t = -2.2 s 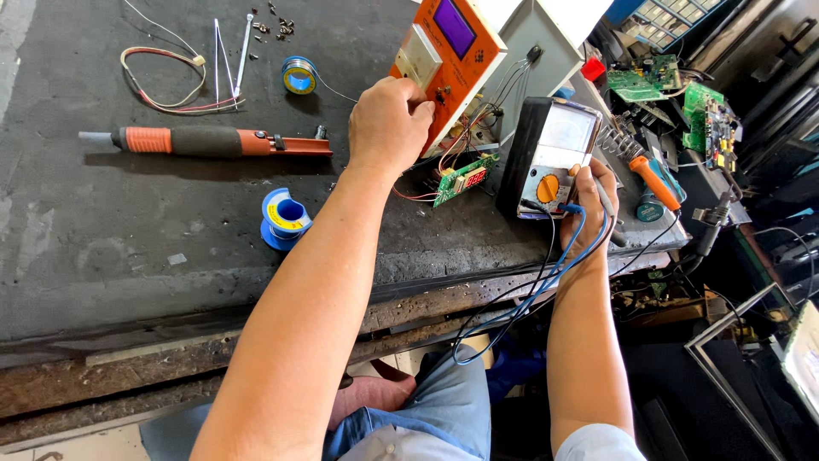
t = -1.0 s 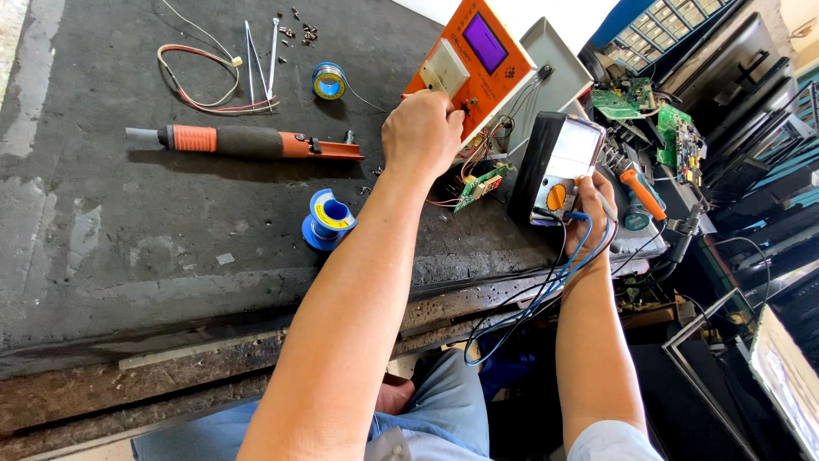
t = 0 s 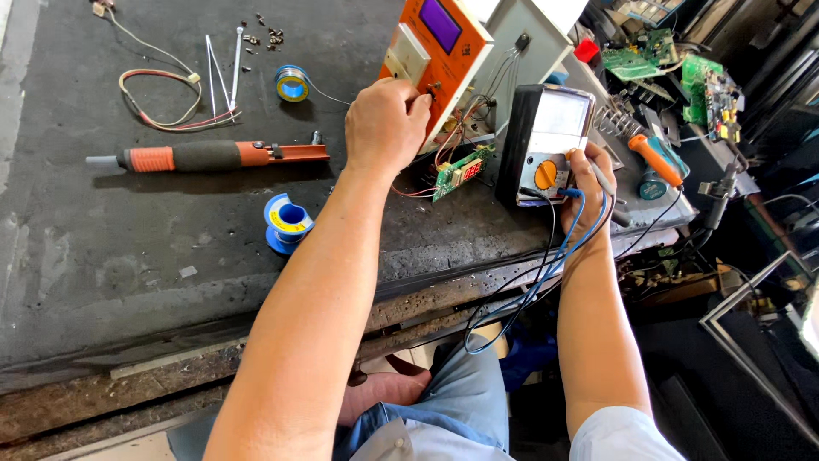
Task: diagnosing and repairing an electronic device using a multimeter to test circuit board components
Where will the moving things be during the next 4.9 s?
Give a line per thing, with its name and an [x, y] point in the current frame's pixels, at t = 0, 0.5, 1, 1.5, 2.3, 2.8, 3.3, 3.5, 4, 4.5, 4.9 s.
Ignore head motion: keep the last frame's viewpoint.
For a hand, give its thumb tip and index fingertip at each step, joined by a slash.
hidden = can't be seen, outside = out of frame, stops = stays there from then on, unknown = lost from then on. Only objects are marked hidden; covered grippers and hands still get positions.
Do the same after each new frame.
left hand: [427, 97]/[415, 115] [425, 110]/[421, 113] [412, 106]/[405, 117] [405, 118]/[402, 114] [403, 98]/[392, 132] [401, 109]/[393, 116] [400, 104]/[393, 124] [381, 73]/[376, 101] [379, 23]/[385, 61] [403, 42]/[395, 72] [412, 57]/[395, 75]
right hand: [578, 155]/[575, 144] [588, 158]/[585, 147] [585, 159]/[584, 145] [581, 157]/[580, 145] [582, 157]/[580, 144] [581, 158]/[579, 145] [578, 158]/[576, 145] [591, 152]/[595, 139] [572, 156]/[574, 141] [565, 168]/[572, 141] [567, 162]/[578, 138]

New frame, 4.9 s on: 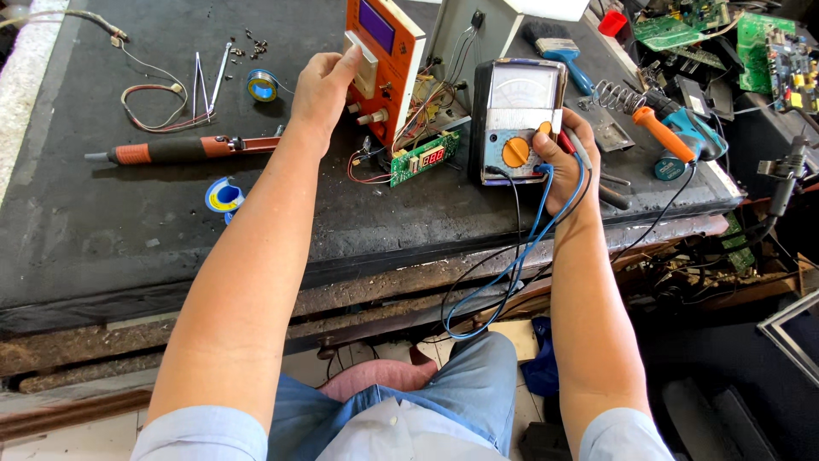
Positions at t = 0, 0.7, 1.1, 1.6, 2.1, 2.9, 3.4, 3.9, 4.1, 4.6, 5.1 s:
left hand: [356, 48]/[354, 68] [381, 152]/[375, 146] [400, 162]/[396, 167] [412, 178]/[403, 172] [324, 109]/[334, 118] [366, 120]/[358, 132] [367, 114]/[365, 121] [384, 106]/[381, 122] [389, 103]/[380, 125] [389, 99]/[376, 124] [382, 101]/[378, 123]

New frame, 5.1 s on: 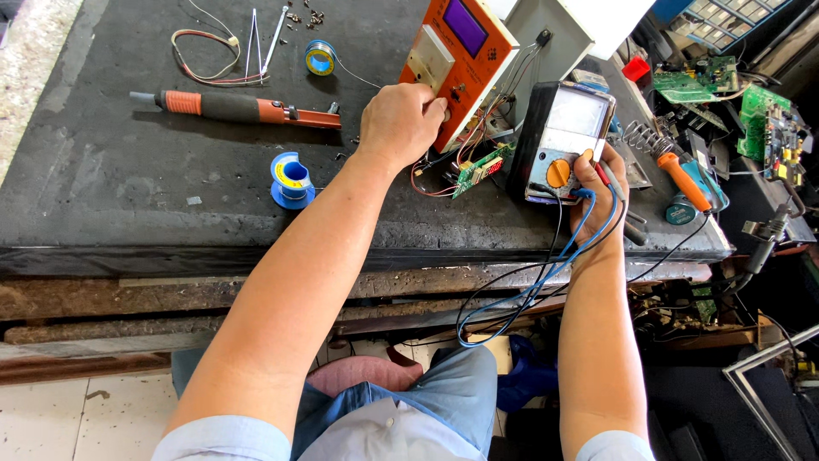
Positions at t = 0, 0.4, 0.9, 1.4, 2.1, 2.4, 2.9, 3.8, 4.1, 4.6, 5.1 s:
left hand: [445, 98]/[433, 119] [447, 100]/[435, 120] [451, 111]/[436, 118] [453, 104]/[436, 115] [447, 98]/[435, 116] [445, 100]/[433, 118] [449, 96]/[430, 112] [428, 95]/[409, 120] [433, 110]/[424, 134] [435, 116]/[426, 125] [429, 122]/[427, 118]

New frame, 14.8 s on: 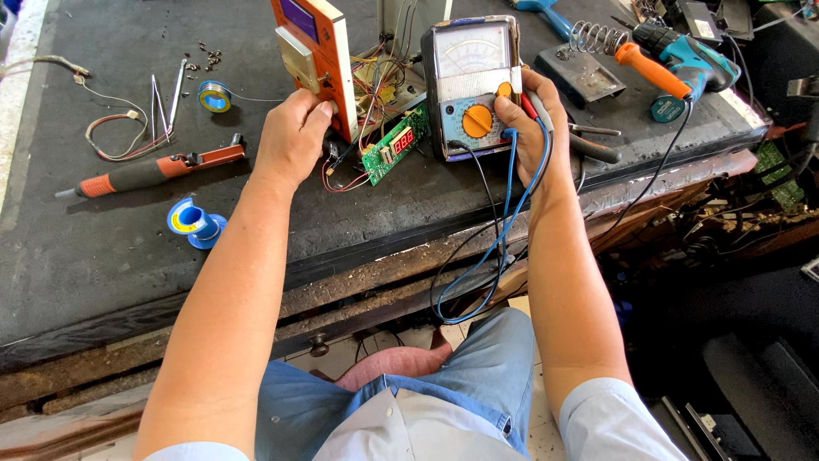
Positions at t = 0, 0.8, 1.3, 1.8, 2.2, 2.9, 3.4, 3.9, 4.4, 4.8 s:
green circuit board with red digit display: [395, 143] [395, 143] [395, 143] [395, 143] [395, 143] [395, 143] [395, 143] [393, 144] [380, 151] [381, 151]
red test probe with blue lead: [529, 105] [528, 106] [528, 106] [529, 106] [528, 106] [529, 106] [533, 103] [529, 106] [569, 104] [442, 148]
grey test probe with black lead: [541, 110] [541, 111] [541, 111] [542, 111] [541, 111] [541, 111] [546, 111] [543, 113] [572, 141] [486, 196]
left hand: [326, 105]/[321, 125] [330, 109]/[322, 117] [331, 110]/[322, 118] [319, 117]/[319, 120] [332, 125]/[323, 128] [333, 128]/[325, 127] [334, 130]/[327, 126] [363, 165]/[356, 147] [340, 157]/[343, 149] [354, 149]/[348, 131]
right hand: [498, 101]/[515, 73] [497, 101]/[515, 71] [497, 100]/[515, 72] [497, 101]/[515, 73] [497, 102]/[515, 73] [491, 98]/[513, 72] [504, 89]/[521, 68] [493, 97]/[516, 68] [550, 97]/[578, 64] [438, 154]/[429, 128]

